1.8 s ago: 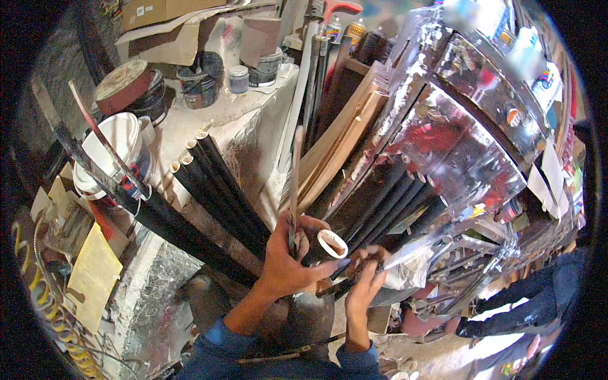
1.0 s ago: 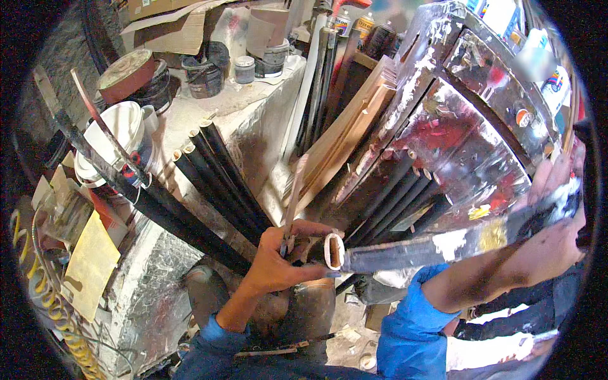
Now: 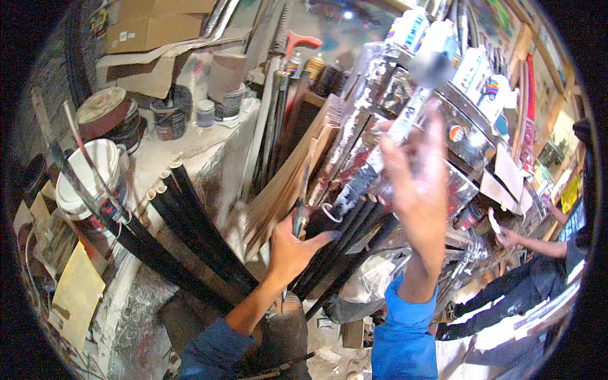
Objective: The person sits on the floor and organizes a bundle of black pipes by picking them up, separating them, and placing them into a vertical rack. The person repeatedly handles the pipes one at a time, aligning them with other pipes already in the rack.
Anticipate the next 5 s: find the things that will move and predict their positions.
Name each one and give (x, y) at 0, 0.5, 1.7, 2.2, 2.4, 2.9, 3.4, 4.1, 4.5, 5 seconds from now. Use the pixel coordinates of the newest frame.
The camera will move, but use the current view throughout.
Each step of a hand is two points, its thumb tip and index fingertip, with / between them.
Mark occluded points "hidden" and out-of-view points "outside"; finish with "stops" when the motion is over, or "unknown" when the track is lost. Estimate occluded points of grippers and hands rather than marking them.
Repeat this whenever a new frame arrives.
black pipe with white rim: (315, 230) (310, 232) (215, 239) (171, 251) stops
black and white stained flat stick: (388, 150) (381, 132) (202, 144) (112, 163) (114, 156) (109, 151) stops
red-stained flat stick: (304, 185) (301, 176) (196, 344) (161, 297) (177, 298) (189, 287) (310, 168) (202, 62) (179, 66) (279, 147)
blue-stained flat stick: (297, 218) (292, 214) (140, 304) (148, 295) (155, 286) (163, 264) (173, 286) (225, 309) (184, 289) (229, 198)
black pipe with white rim: (204, 228) (204, 228) (204, 228) (204, 228) (204, 228) (204, 228) (204, 228) (204, 228) (204, 228) (258, 252)
left hand: (334, 235)/(317, 216) (322, 213)/(318, 205) (142, 300)/(156, 295) (152, 290)/(167, 279) (161, 281)/(172, 273) (176, 259)/(181, 246) (175, 292)/(187, 283) (249, 349)/(251, 337) (214, 320)/(210, 305) (267, 266)/(244, 248)
right hand: (384, 135)/(418, 100) (369, 138)/(363, 132) (205, 229)/(207, 212) (167, 244)/(168, 220) (168, 247)/(172, 220) (209, 300)/(198, 283) (354, 138)/(339, 128) (193, 54)/(210, 45) (164, 61)/(178, 52) (341, 40)/(326, 23)

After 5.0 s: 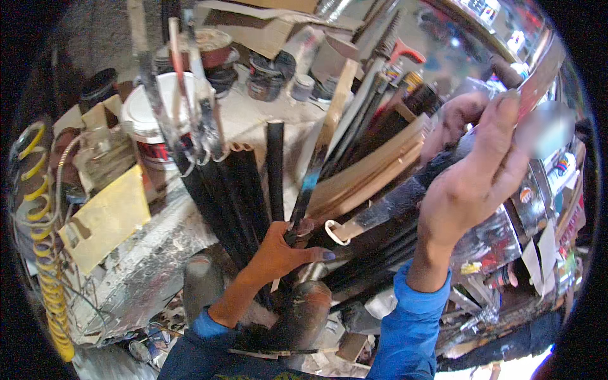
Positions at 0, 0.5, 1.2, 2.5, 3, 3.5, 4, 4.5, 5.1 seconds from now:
red-stained flat stick: (447, 161) (480, 267) (446, 165) (253, 87) stops
blue-stained flat stick: (311, 179) (334, 200) (350, 184) (285, 149) (431, 88) (436, 114) (446, 238) (341, 118) (246, 87)
black pipe with white rim: (320, 239) (347, 262) (363, 243) (234, 187) stops
black pipe with white rim: (246, 204) (246, 204) (246, 204) (246, 204) (246, 204) (246, 173) (306, 259) (305, 216) (257, 217)
black pipe with white rim: (214, 223) (214, 223) (214, 223) (214, 223) (214, 223) (214, 223) (214, 223) (214, 223) (206, 199)
left hand: (324, 256)/(305, 231) (334, 290)/(335, 264) (353, 264)/(351, 242) (285, 196)/(285, 181) (287, 217)/(287, 198) (258, 183)/(247, 151) (337, 266)/(293, 203) (337, 221)/(308, 201) (209, 187)/(179, 173)

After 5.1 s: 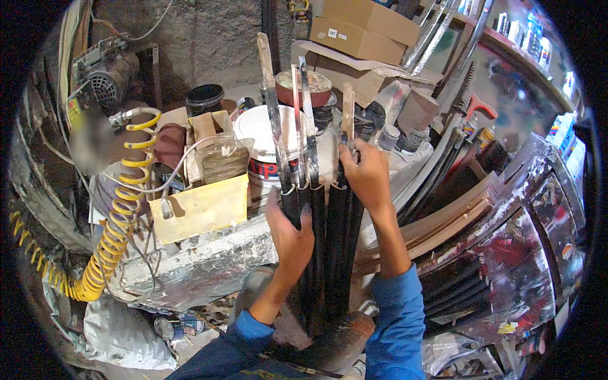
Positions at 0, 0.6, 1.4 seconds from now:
black pipe with white rim: (336, 242) (348, 231) (367, 212)
black pipe with white rim: (294, 218) (336, 251) (473, 171)
long black-stained flat stick: (274, 114) (389, 132) hidden
left hand: (301, 208)/(278, 191) (337, 279)/(330, 258) (428, 250)/(429, 246)
right hand: (344, 151)/(349, 152) (322, 243)/(341, 219) (531, 87)/(499, 94)

